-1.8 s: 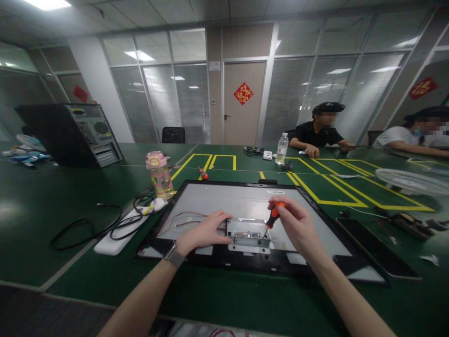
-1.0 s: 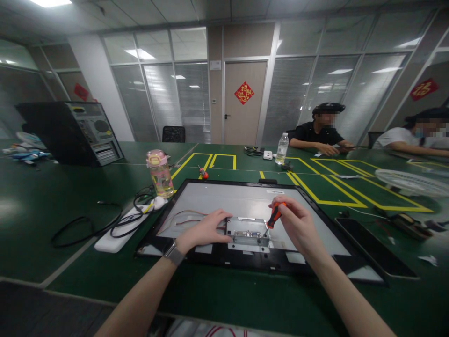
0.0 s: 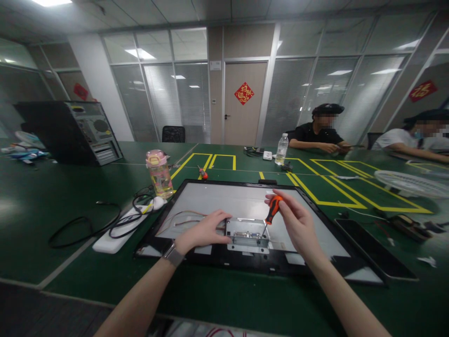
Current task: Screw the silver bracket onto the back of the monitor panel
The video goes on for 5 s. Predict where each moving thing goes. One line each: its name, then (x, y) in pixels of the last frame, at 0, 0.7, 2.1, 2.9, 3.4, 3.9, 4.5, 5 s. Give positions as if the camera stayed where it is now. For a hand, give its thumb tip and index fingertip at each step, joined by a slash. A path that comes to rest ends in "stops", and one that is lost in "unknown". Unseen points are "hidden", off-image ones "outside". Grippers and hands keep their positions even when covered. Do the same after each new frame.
right hand: (280, 202)/(274, 193) (277, 207)/(277, 202) (278, 209)/(276, 205) (280, 209)/(274, 205) (279, 209)/(272, 204) (280, 207)/(275, 202) (280, 206)/(273, 199) (279, 206)/(273, 199)

